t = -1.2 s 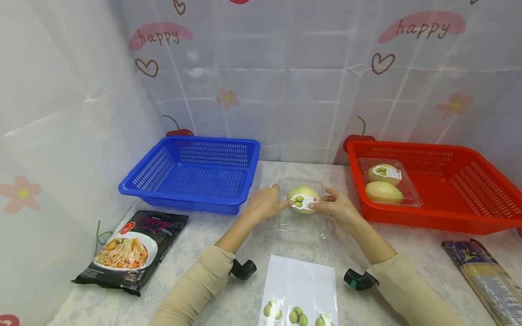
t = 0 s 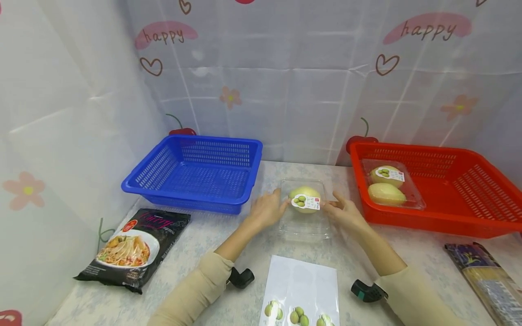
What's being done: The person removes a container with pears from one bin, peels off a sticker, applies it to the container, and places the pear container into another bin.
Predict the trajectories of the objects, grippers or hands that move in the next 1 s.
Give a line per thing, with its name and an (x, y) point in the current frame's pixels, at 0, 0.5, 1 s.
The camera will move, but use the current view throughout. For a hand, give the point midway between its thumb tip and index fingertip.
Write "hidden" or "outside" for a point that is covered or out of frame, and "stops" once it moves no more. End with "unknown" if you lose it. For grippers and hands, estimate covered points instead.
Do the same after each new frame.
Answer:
left hand: (287, 195) (284, 210) unknown
right hand: (330, 197) (331, 222) unknown

